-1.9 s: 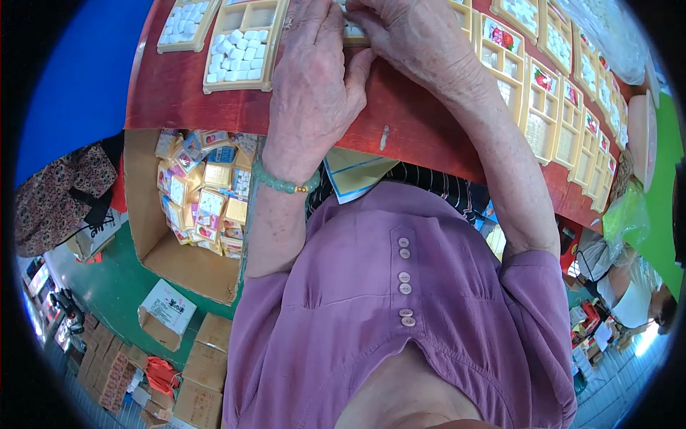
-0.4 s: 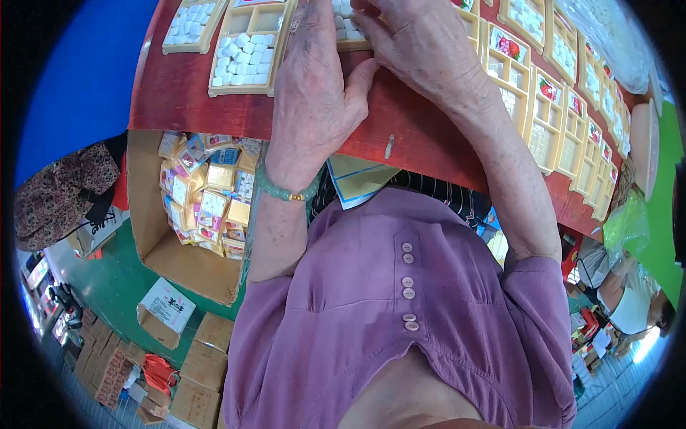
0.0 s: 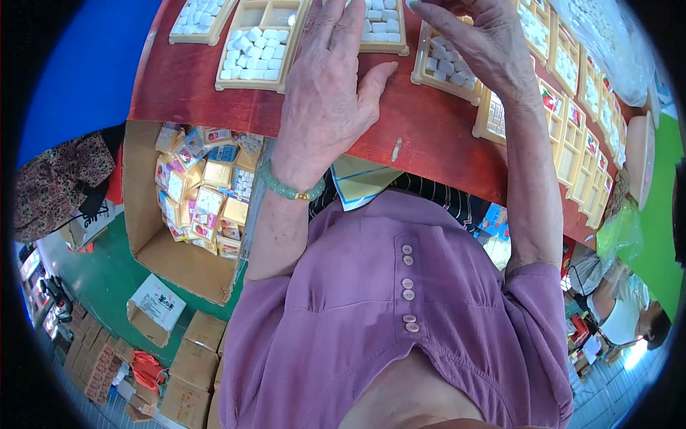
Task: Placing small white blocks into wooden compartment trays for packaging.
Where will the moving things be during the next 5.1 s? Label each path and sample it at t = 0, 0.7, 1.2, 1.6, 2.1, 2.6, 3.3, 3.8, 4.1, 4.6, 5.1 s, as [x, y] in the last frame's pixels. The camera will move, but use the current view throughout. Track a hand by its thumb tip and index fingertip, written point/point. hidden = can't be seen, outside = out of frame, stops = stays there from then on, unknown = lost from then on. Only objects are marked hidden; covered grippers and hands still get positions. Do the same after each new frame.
small white block: [413, 3] [454, 29] [480, 51] [478, 55] [462, 48] hidden hidden hidden hidden hidden hidden
left hand: [401, 60]/outside [398, 57]/outside [394, 118]/[389, 77] [390, 138]/[397, 127] [391, 115]/[393, 106] [430, 99]/[443, 80] [433, 99]/[439, 83] [453, 121]/[465, 55] [442, 130]/[444, 54] [452, 102]/[447, 28] [467, 95]/[435, 37]
right hand: [422, 5]/[424, 1] [408, 20]/[406, 10] [486, 53]/[484, 45] [484, 61]/[487, 52] [473, 59]/[478, 53] [468, 63]/[468, 54] [463, 61]/[469, 53] [544, 45]/[541, 36] [581, 8]/[580, 7] outside [591, 1]/outside

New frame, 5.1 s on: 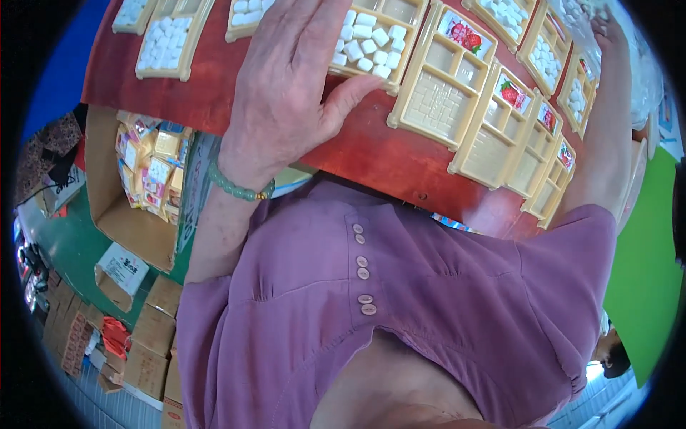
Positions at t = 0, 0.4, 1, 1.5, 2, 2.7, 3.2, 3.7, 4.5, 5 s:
handful of small white blocks: hidden [556, 29] [433, 31] [431, 30] [425, 43] [444, 77] [467, 55] [454, 50] [458, 54] [424, 70]
left hand: [381, 76]/[299, 8] [390, 80]/[324, 1] [367, 71]/outside [370, 82]/[342, 26] [366, 89]/[361, 15] [387, 93]/[380, 49] [389, 105]/[388, 53] [353, 94]/[361, 33] [373, 93]/[366, 34] [387, 131]/[379, 39]
right hand: [601, 10]/[598, 6] outside [382, 14]/[407, 27] [383, 25]/[406, 38] [386, 6]/[399, 28] [403, 75]/[424, 71] [417, 31]/[422, 49] [403, 32]/[408, 46] [410, 48]/[432, 51] [397, 73]/[414, 64]

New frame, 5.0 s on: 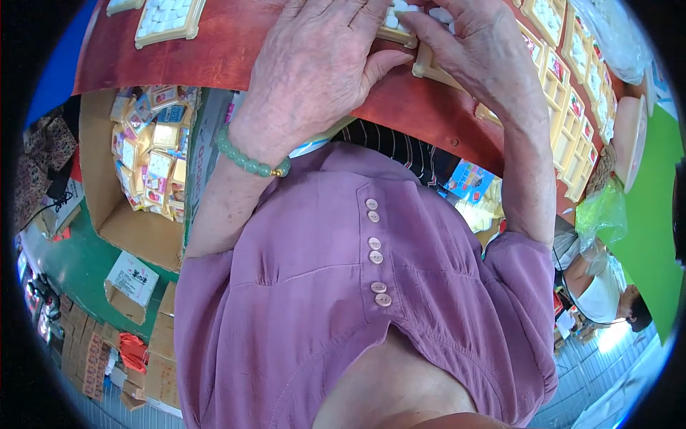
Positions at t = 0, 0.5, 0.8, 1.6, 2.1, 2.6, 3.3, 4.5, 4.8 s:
handful of small white blocks: [439, 17] [459, 13] [474, 5] [431, 17] [438, 17] [449, 29] hidden [492, 49] [494, 40]
left hand: [414, 68]/outside [370, 59]/outside [390, 55]/outside [397, 57]/outside [396, 57]/[384, 3] [369, 58]/[367, 13] [397, 55]/[388, 11] [356, 61]/[365, 13] [365, 54]/[382, 15]
right hand: [414, 20]/[428, 13] [414, 9]/[425, 15] outside/[431, 8] [403, 22]/[419, 25] [399, 22]/[422, 21] [411, 29]/[422, 29] [425, 56]/[393, 16] [483, 9]/outside [465, 20]/[460, 8]

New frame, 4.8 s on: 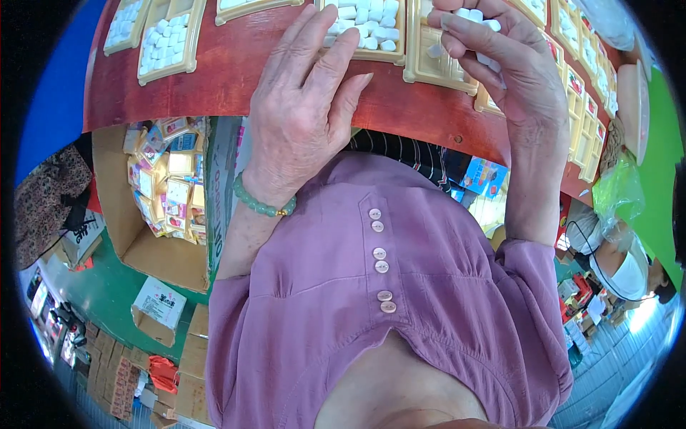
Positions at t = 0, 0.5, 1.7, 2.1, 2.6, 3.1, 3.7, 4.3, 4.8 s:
tan compartment tray with strawberry label: [367, 13] [367, 13] [367, 13] [367, 13] [367, 13] [367, 13] [367, 13] [341, 11] outside
handful of small white blocks: [478, 32] [474, 38] [435, 66] [429, 57] [444, 52] [426, 77] [501, 32] [432, 55] [445, 51]
left hand: [358, 67]/[366, 26] [386, 84]/[396, 48] [375, 54]/[377, 46] [364, 70]/[384, 46] [361, 58]/[374, 24] [381, 55]/[364, 48] [358, 68]/[385, 38] [331, 53]/[352, 27] [349, 68]/[373, 35]
right hand: [445, 17]/[439, 5] [454, 14]/outside [399, 69]/[394, 55] [401, 56]/[392, 44] [414, 59]/[403, 45] [407, 75]/[393, 59] [470, 12]/[458, 21] [427, 41]/[434, 29] [434, 86]/[434, 51]

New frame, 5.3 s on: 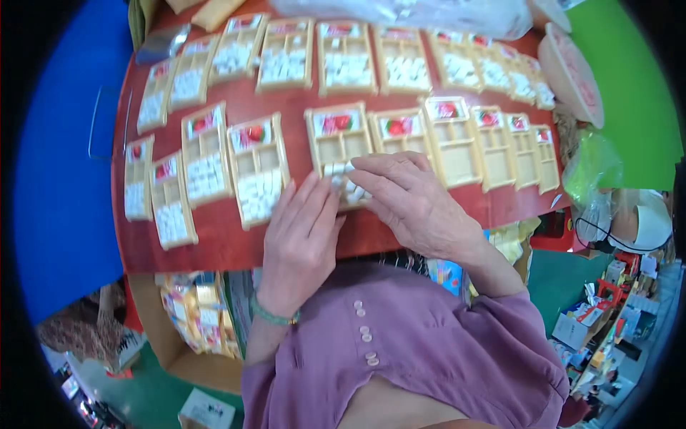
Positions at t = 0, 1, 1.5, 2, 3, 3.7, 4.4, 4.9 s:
handful of small white blocks: hidden hidden hidden hidden [356, 154] [363, 156] [415, 139] [483, 83]
left hand: [332, 219]/[335, 190] [341, 234]/[344, 219] [331, 213]/[333, 197] [356, 212]/[333, 173] [370, 196]/[336, 142] [365, 193]/[339, 146] unknown
right hand: [370, 199]/[355, 171] outside unknown

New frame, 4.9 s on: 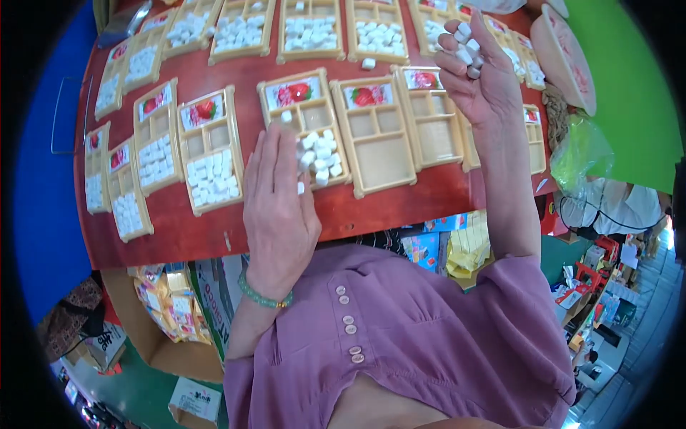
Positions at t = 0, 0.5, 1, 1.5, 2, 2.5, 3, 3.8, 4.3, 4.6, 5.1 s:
handful of small white blocks: [467, 50] [414, 49] [386, 61] [395, 79] [407, 137] [381, 163] [383, 156] stops
left hand: [299, 178]/[288, 131] [315, 175]/[291, 120] [333, 178]/[283, 115] [364, 197]/[335, 116] [346, 190]/[309, 116] [339, 188]/[309, 114] [338, 188]/[286, 117] [323, 210]/[286, 154] [323, 211]/[298, 165] [319, 209]/[303, 166] [321, 212]/[295, 168]
right hand: [478, 18]/[450, 27] [406, 23]/[398, 33] [367, 64]/[362, 56] [409, 38]/[374, 45] [368, 142]/[369, 127] [363, 165]/[357, 142] [306, 120]/[306, 109] [407, 149]/[403, 142] [414, 144]/[413, 137] [420, 153]/[423, 140] [406, 167]/[399, 156]

